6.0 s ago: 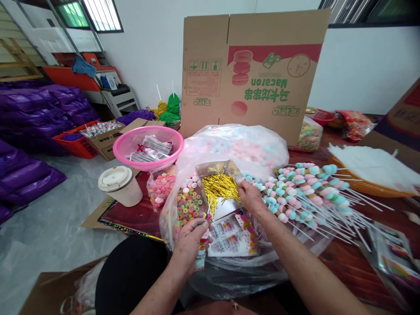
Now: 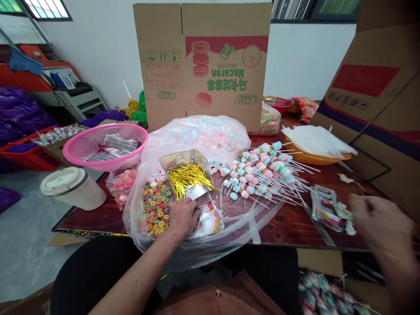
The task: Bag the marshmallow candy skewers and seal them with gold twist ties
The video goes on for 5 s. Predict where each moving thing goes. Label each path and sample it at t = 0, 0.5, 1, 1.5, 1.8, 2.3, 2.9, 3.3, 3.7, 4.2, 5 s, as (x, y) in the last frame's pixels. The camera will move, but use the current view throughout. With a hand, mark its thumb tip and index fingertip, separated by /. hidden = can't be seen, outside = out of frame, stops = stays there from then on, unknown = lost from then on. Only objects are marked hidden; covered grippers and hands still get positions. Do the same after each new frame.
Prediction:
printed clear candy bag: (205, 219) (203, 219) (206, 203) (204, 203) (201, 202) (202, 204) (195, 210) (198, 207) (203, 210) (206, 210) (211, 214)
pastel marshmallow skewer with green rings: hidden hidden hidden hidden hidden hidden (229, 202) (238, 204) (237, 202) (240, 205) (238, 215)
left hand: (200, 210)/(197, 210) (200, 212)/(206, 209) (204, 205)/(203, 212) (203, 200)/(205, 203) (198, 199)/(202, 201) (198, 203)/(203, 203) (194, 204)/(200, 206) (196, 202)/(199, 210) (200, 205)/(201, 214) (203, 208)/(202, 219) (207, 211)/(207, 221)

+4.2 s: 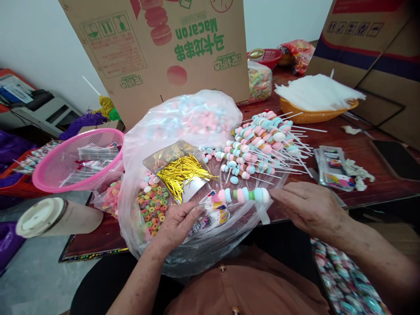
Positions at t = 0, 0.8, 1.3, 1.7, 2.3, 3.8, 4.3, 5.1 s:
printed clear candy bag: (205, 210) (212, 213) (215, 218) (213, 225) (208, 242) (170, 196) (175, 196) (177, 197)
pastel marshmallow skewer with green rings: (240, 196) (241, 207) (225, 216) (220, 214) (222, 227) (178, 200) stops
left hand: (201, 210)/(203, 220) (206, 213)/(209, 221) (231, 235)/(222, 222) (226, 239)/(232, 198) (227, 267)/(238, 227) (174, 183)/(182, 194) (188, 191)/(201, 204) (200, 198)/(217, 204)
right hand: (285, 198)/(269, 197) (280, 207)/(266, 208) (259, 215)/(255, 221) (245, 215)/(242, 220) (256, 215)/(246, 213) (213, 222)/(215, 234) (213, 222)/(211, 230) (210, 222)/(208, 229)

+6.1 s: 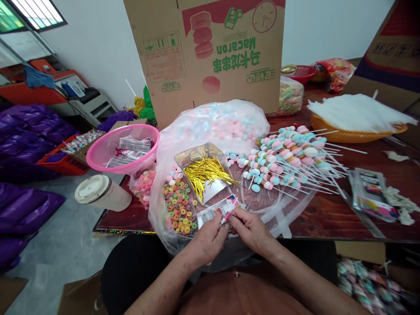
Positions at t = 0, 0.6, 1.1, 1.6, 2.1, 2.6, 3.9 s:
printed clear candy bag: (221, 222) (202, 227) (186, 232) (207, 219) (207, 214) (204, 214) (221, 241)
pastel marshmallow skewer with green rings: (221, 222) (202, 228) (186, 233) (207, 221) (207, 216) (204, 216) (221, 242)
gold twist tie: hidden hidden hidden (216, 191) (215, 191) (224, 188) (221, 207)
left hand: (230, 221)/(229, 229) (225, 244)/(224, 241) (190, 208)/(191, 212) (209, 201)/(209, 201) (209, 195)/(208, 195) (208, 198)/(209, 198) (220, 210)/(217, 206)
right hand: (229, 215)/(230, 223) (231, 244)/(235, 252) (207, 179)/(209, 184) (213, 202)/(209, 203) (221, 196)/(216, 194) (221, 198)/(222, 204) (219, 213)/(230, 223)

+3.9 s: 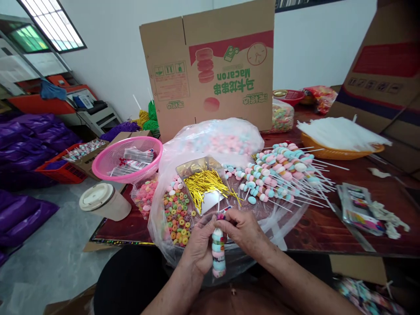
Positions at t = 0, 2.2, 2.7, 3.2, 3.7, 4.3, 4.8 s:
printed clear candy bag: (221, 226) (221, 226) (221, 226) (225, 219) (234, 209) (224, 208) (216, 214)
mostly pink marshmallow skewer: hidden hidden hidden hidden hidden (285, 174) (251, 207)
right hand: (217, 222)/(227, 232) outside (242, 227)/(240, 227) (232, 203)/(232, 209) (247, 205)/(251, 220) (296, 182)/(293, 182) (293, 212)/(277, 208)

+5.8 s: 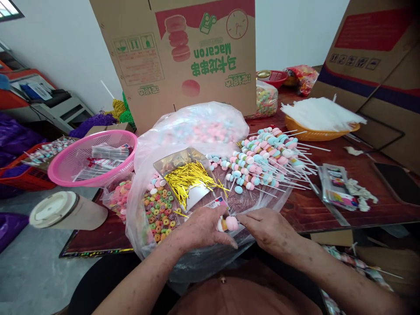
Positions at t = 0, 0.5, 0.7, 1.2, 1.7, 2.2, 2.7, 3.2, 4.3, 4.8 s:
printed clear candy bag: (218, 225) (195, 211) (196, 209) (198, 206) (194, 208) (192, 200) (188, 197) (197, 215) (192, 259) (183, 253)
mostly pink marshmallow skewer: (222, 225) (208, 219) (211, 214) (203, 213) (195, 208) (192, 200) (188, 197) (197, 215) (191, 259) (182, 253)
left hand: (235, 245)/(232, 220) (184, 190)/(191, 193) (179, 189)/(188, 191) (199, 191)/(203, 199) (188, 188)/(188, 193) (192, 200)/(211, 202) (209, 201)/(224, 208) (195, 225)/(192, 205) (208, 224)/(200, 229) (208, 253)/(204, 257)
right hand: (250, 222)/(238, 223) (235, 230)/(227, 235) (238, 229)/(229, 228) (222, 229)/(220, 240) (220, 230)/(224, 243) (216, 221)/(217, 234) (216, 222)/(213, 230) (225, 217)/(234, 233) (216, 222)/(204, 215) (210, 249)/(212, 255)

